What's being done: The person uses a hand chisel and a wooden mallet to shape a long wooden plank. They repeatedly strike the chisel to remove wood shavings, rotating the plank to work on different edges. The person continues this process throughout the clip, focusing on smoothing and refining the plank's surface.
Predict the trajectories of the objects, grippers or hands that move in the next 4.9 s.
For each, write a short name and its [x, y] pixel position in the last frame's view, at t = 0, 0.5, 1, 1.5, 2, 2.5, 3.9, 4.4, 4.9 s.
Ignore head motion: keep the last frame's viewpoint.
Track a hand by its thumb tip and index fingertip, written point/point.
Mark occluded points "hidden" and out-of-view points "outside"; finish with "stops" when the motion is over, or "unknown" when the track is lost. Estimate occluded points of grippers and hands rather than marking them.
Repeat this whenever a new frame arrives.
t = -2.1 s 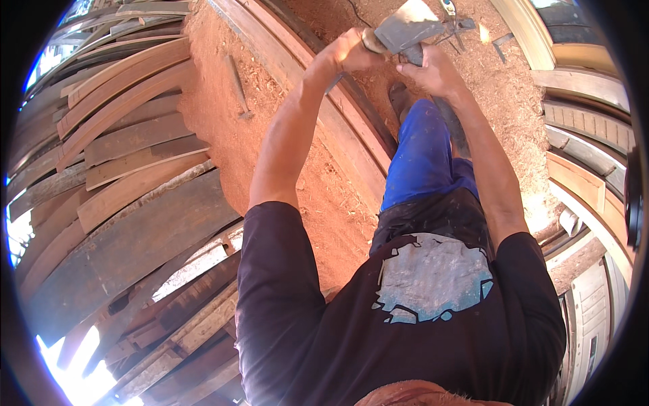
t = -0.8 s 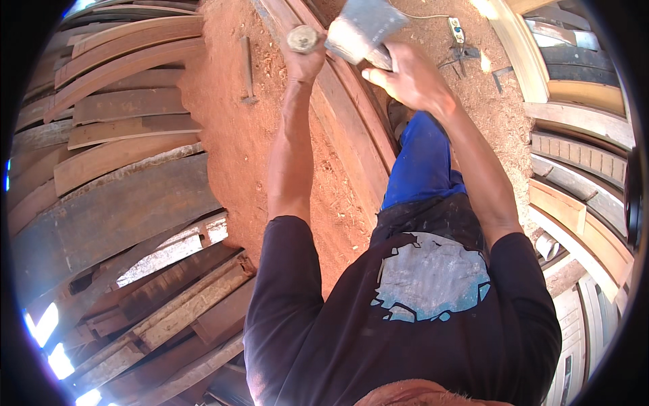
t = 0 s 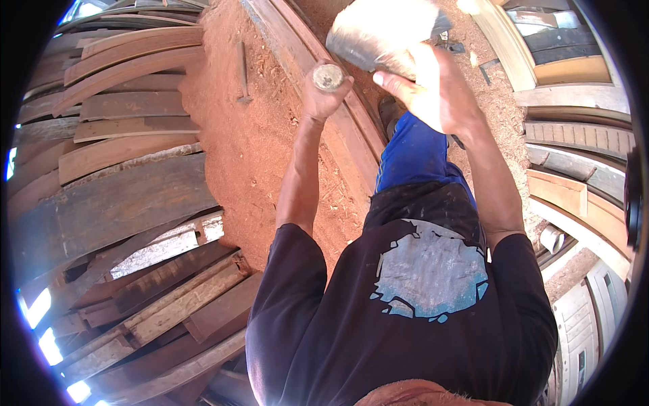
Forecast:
wooden-handled chisel: [327, 79] [349, 105] [347, 105] [347, 102] [345, 107] [363, 123] [336, 133] [332, 168] [333, 172]
dark wooden mallet: [387, 41] [374, 73] [396, 64] [426, 53] [395, 88] [399, 105] [446, 124] [455, 110] [452, 100]
left hand: [352, 79]/[342, 73] [369, 103]/[362, 90] [371, 108]/[365, 99] [369, 106]/[361, 99] [371, 106]/[362, 98] [383, 124]/[381, 112] [358, 128]/[331, 107] [368, 154]/[332, 129] [366, 159]/[327, 135]
right hand: [382, 75]/[385, 55] [390, 103]/[391, 85] [394, 102]/[394, 92] [408, 94]/[411, 74] [406, 122]/[409, 104] [409, 127]/[411, 120] [411, 142]/[417, 131] [423, 125]/[432, 126] [431, 125]/[431, 118]

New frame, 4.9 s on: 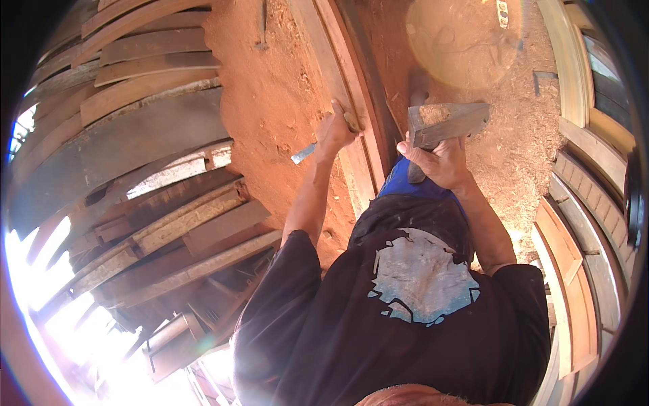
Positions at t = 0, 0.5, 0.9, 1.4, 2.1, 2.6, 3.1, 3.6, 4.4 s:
wooden-handled chisel: [324, 139] [328, 134] [337, 114] [344, 130] [350, 138] [348, 115] [348, 157] [349, 142] [349, 154]
dark wooden mallet: [442, 126] [417, 135] [395, 166] [416, 333] [375, 178] [391, 214] [358, 179] [400, 252] [415, 253]
left hand: [361, 135]/[329, 101] [365, 131]/[335, 97] [355, 124]/[341, 101] [367, 138]/[361, 124] [368, 148]/[369, 136] [370, 121]/[364, 110] [371, 161]/[371, 149] [371, 149]/[367, 138] [372, 160]/[368, 150]
right hand: [403, 147]/[409, 136] [385, 158]/[395, 154] [376, 197]/[384, 185] [372, 289]/[381, 289] [364, 202]/[376, 191] [370, 234]/[386, 219] [379, 199]/[390, 191] [366, 255]/[386, 240] [379, 256]/[396, 242]

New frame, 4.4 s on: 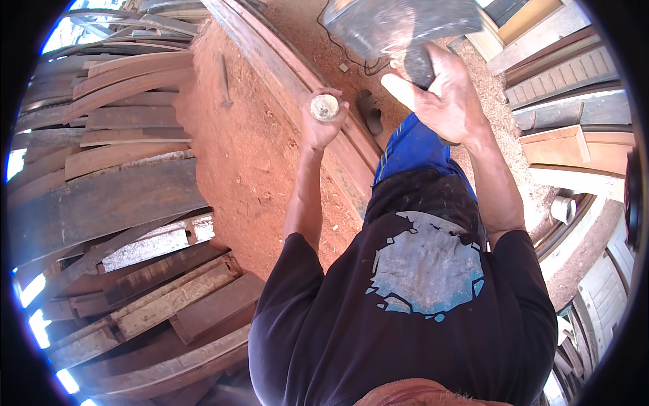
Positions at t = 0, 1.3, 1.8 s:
wooden-handled chisel: [324, 109] [340, 124] [325, 106]
dark wooden mallet: [402, 28] [362, 77] [384, 51]
left hand: [346, 105]/[339, 96] [360, 120]/[356, 108] [347, 100]/[337, 94]
right hand: [386, 80]/[390, 56] [371, 118]/[369, 92] [385, 105]/[395, 68]

